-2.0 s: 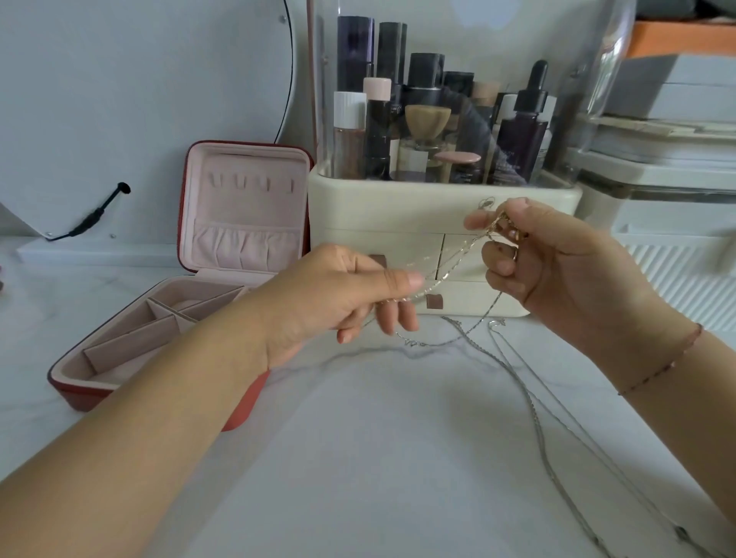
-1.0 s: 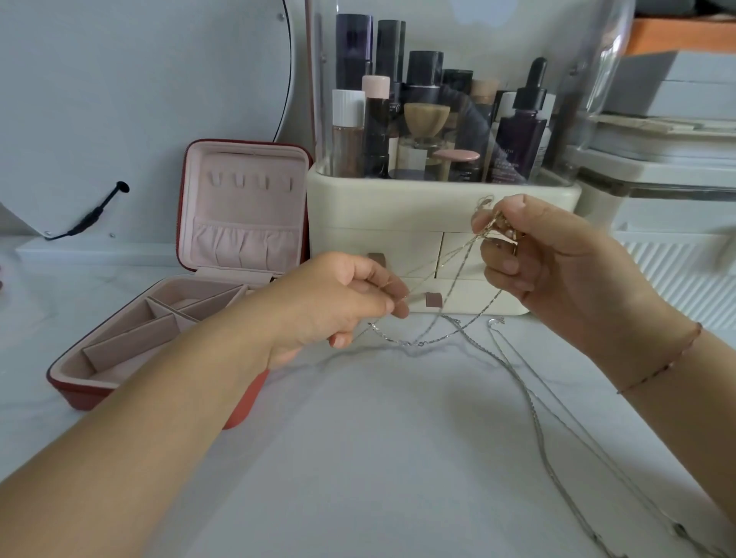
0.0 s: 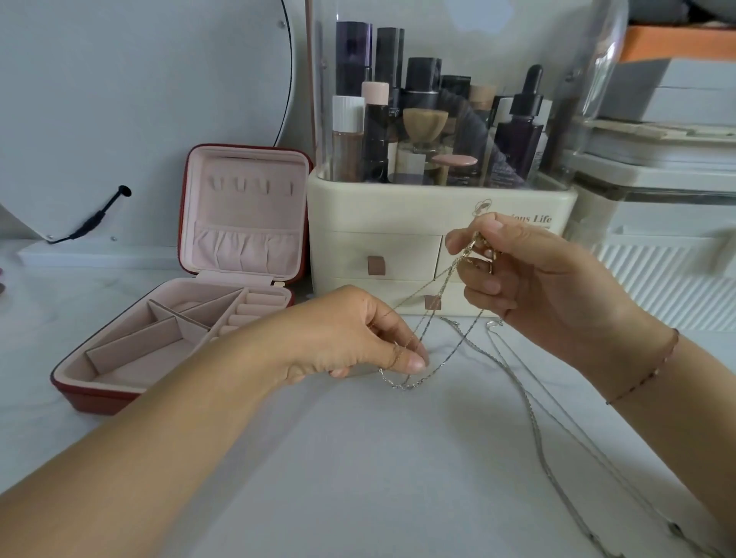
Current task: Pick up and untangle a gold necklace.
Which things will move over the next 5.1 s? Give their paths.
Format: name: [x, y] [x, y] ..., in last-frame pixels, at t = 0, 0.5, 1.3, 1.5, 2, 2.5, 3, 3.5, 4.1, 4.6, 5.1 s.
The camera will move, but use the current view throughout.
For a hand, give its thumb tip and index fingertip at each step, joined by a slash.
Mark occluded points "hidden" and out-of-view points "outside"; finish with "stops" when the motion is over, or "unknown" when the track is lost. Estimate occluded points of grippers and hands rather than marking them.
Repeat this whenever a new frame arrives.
tangled gold and silver necklace chains: [444, 293] [460, 269] [455, 284] [455, 279] [443, 311] [436, 318] [417, 320] [484, 274] [454, 296] [433, 312] [434, 314]
left hand: [426, 371]/[425, 363] [408, 285]/[407, 310] [409, 303]/[406, 315] [403, 300]/[400, 309] [428, 283]/[440, 286] [444, 309]/[453, 297] [421, 297]/[430, 291] [375, 273]/[385, 278] [428, 279]/[431, 270] [428, 288]/[441, 285] [431, 293]/[442, 284]
right hand: [478, 229]/[478, 246] [498, 214]/[490, 227] [487, 221]/[467, 240] [489, 219]/[476, 241] [462, 259]/[465, 276] [450, 265]/[455, 277] [438, 277]/[450, 283] [511, 194]/[502, 213] [465, 241]/[470, 261] [436, 265]/[453, 285] [430, 266]/[453, 283]

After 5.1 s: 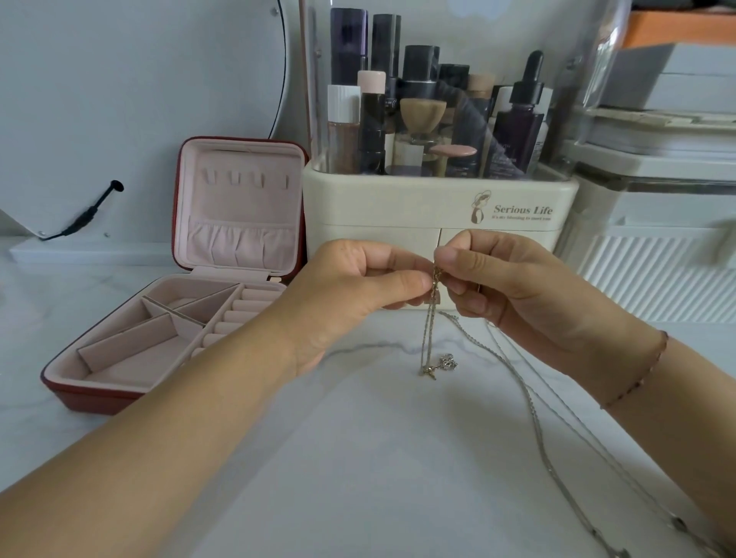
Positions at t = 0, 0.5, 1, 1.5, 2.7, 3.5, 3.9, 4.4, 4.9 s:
tangled gold and silver necklace chains: [432, 308] [419, 310] [426, 307] [417, 304] [414, 306] [432, 305] [429, 314] [431, 302] [452, 270]
left hand: [430, 287]/[441, 277] [422, 287]/[430, 281] [434, 291]/[438, 289] [429, 276]/[435, 280] [414, 276]/[423, 276] [423, 264]/[403, 275] [438, 292]/[434, 283] [407, 273]/[386, 280] [389, 264]/[379, 273]
right hand: [429, 259]/[452, 276] [428, 272]/[441, 284] [438, 276]/[435, 277] [438, 277]/[437, 269] [440, 279]/[445, 279] [438, 280]/[451, 279] [432, 295]/[439, 296] [466, 272]/[473, 276] [487, 238]/[504, 235]

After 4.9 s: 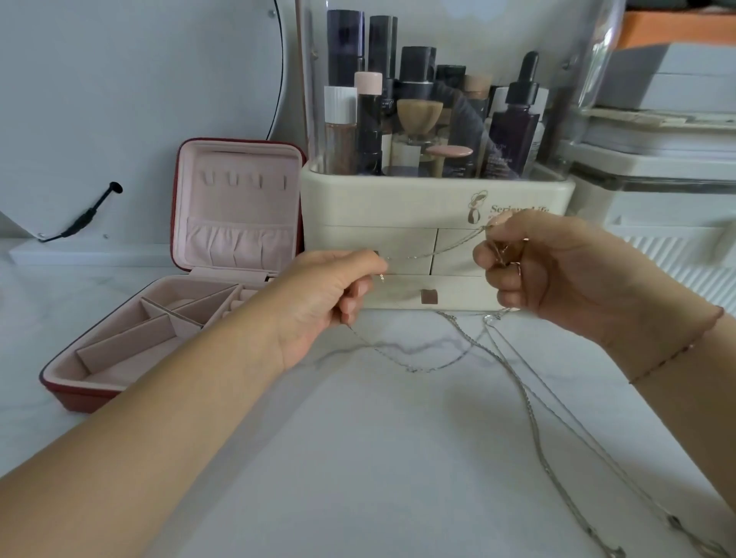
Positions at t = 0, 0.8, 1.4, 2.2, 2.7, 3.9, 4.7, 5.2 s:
tangled gold and silver necklace chains: [449, 270] [446, 291] [427, 305] [417, 323] [419, 317] [420, 243] [422, 232] [466, 271]
left hand: [385, 264]/[375, 274] [371, 229]/[383, 260] [427, 283]/[433, 279] [427, 290]/[435, 304] [416, 291]/[420, 298] [295, 181]/[289, 204] [329, 211]/[312, 233] [364, 280]/[322, 262]
right hand: [483, 238]/[500, 235] [459, 259]/[432, 259] [450, 269]/[435, 258] [420, 319]/[424, 316] [423, 305]/[445, 294] [464, 257]/[460, 247] [495, 210]/[495, 197] [517, 180]/[504, 189]

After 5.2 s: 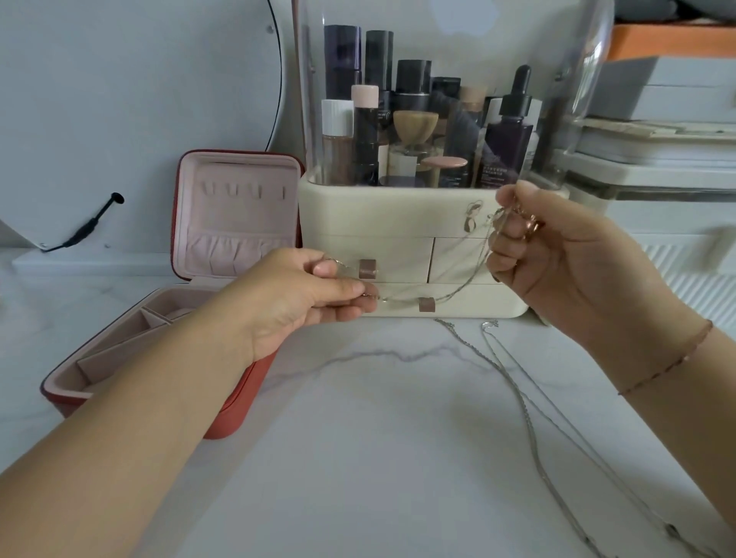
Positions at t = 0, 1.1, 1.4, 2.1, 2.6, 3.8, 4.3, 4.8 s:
tangled gold and silver necklace chains: [462, 280] [418, 328] [409, 317] [407, 316] [430, 313] [412, 333] [416, 331] [410, 325]
left hand: [362, 289]/[320, 272] [395, 288]/[358, 261] [396, 285]/[362, 263] [398, 290]/[364, 267] [374, 264]/[362, 253] [435, 313]/[443, 319] [436, 318]/[437, 309] [422, 292]/[433, 297]
right hand: [511, 190]/[499, 199] [391, 320]/[406, 313] [390, 303]/[414, 306] [406, 294]/[413, 304] [434, 267]/[442, 275] [447, 310]/[427, 283] [438, 287]/[421, 270] [424, 292]/[412, 276]

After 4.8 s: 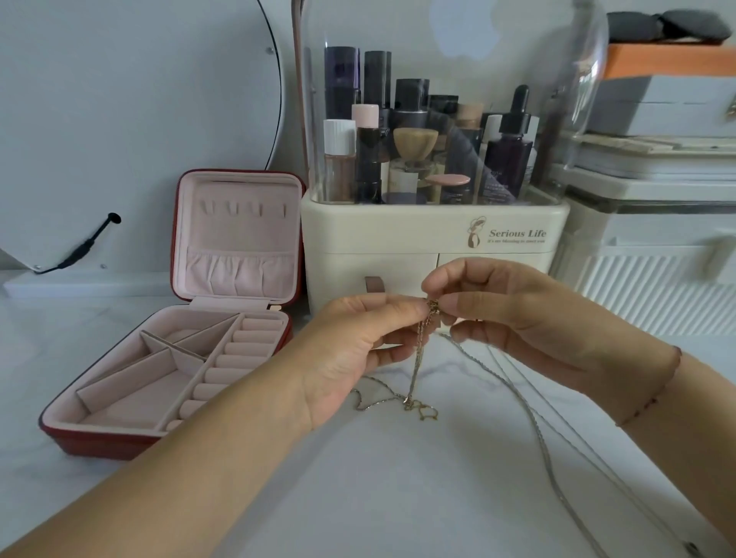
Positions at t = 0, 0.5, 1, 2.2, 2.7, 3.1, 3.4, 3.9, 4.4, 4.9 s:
tangled gold and silver necklace chains: [420, 345] [422, 355] [425, 347] [417, 338] [453, 298] [468, 275] [449, 286] [462, 278] [436, 334] [403, 327]
left hand: [431, 311]/[442, 316] [433, 327]/[441, 326] [429, 317]/[441, 320] [422, 299]/[399, 303] [423, 330]/[415, 338] [382, 311]/[372, 334] [333, 276]/[343, 289] [365, 292]/[366, 306] [400, 333]/[410, 352] [423, 298]/[429, 305]
right hand: [432, 311]/[420, 295] [432, 324]/[422, 328] [441, 289]/[441, 299] [441, 296]/[438, 300] [474, 246]/[477, 251] [512, 211]/[501, 227] [486, 252]/[488, 268] [499, 229]/[495, 244] [447, 286]/[442, 288] [443, 299]/[419, 294]

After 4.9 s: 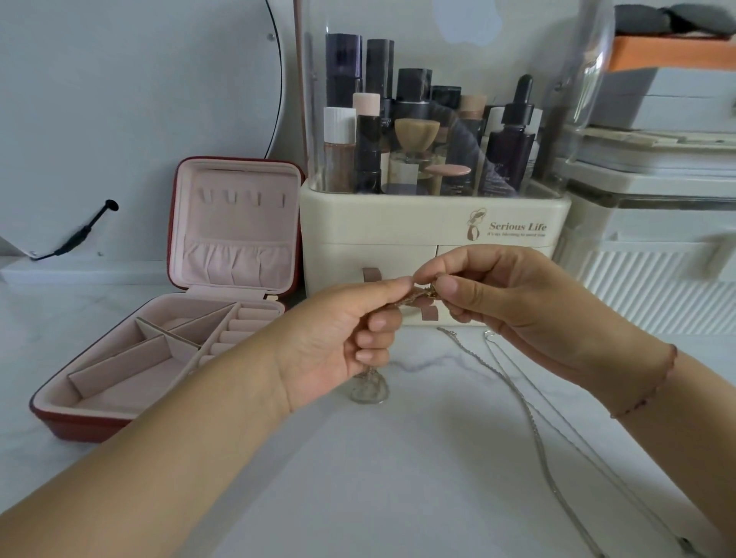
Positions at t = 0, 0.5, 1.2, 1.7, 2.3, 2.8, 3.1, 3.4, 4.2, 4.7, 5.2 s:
tangled gold and silver necklace chains: [400, 316] [391, 343] [417, 346] [421, 339] [416, 335] [421, 332] [417, 338] [422, 337] [415, 333] [416, 336] [413, 330]
left hand: [420, 288]/[426, 296] [435, 305]/[437, 319] [429, 316]/[433, 307] [442, 315]/[448, 318] [420, 301]/[435, 308] [424, 326]/[427, 311] [440, 299]/[445, 306] [424, 296]/[433, 296] [411, 279]/[431, 285] [414, 269]/[428, 289] [404, 261]/[411, 281]
right hand: [440, 288]/[417, 283] [438, 288]/[421, 295] [436, 312]/[411, 289] [432, 302]/[429, 275] [423, 302]/[409, 283] [434, 288]/[436, 269] [432, 291]/[434, 276] [434, 293]/[430, 272] [435, 291]/[427, 268] [433, 294]/[416, 296] [426, 321]/[407, 293]

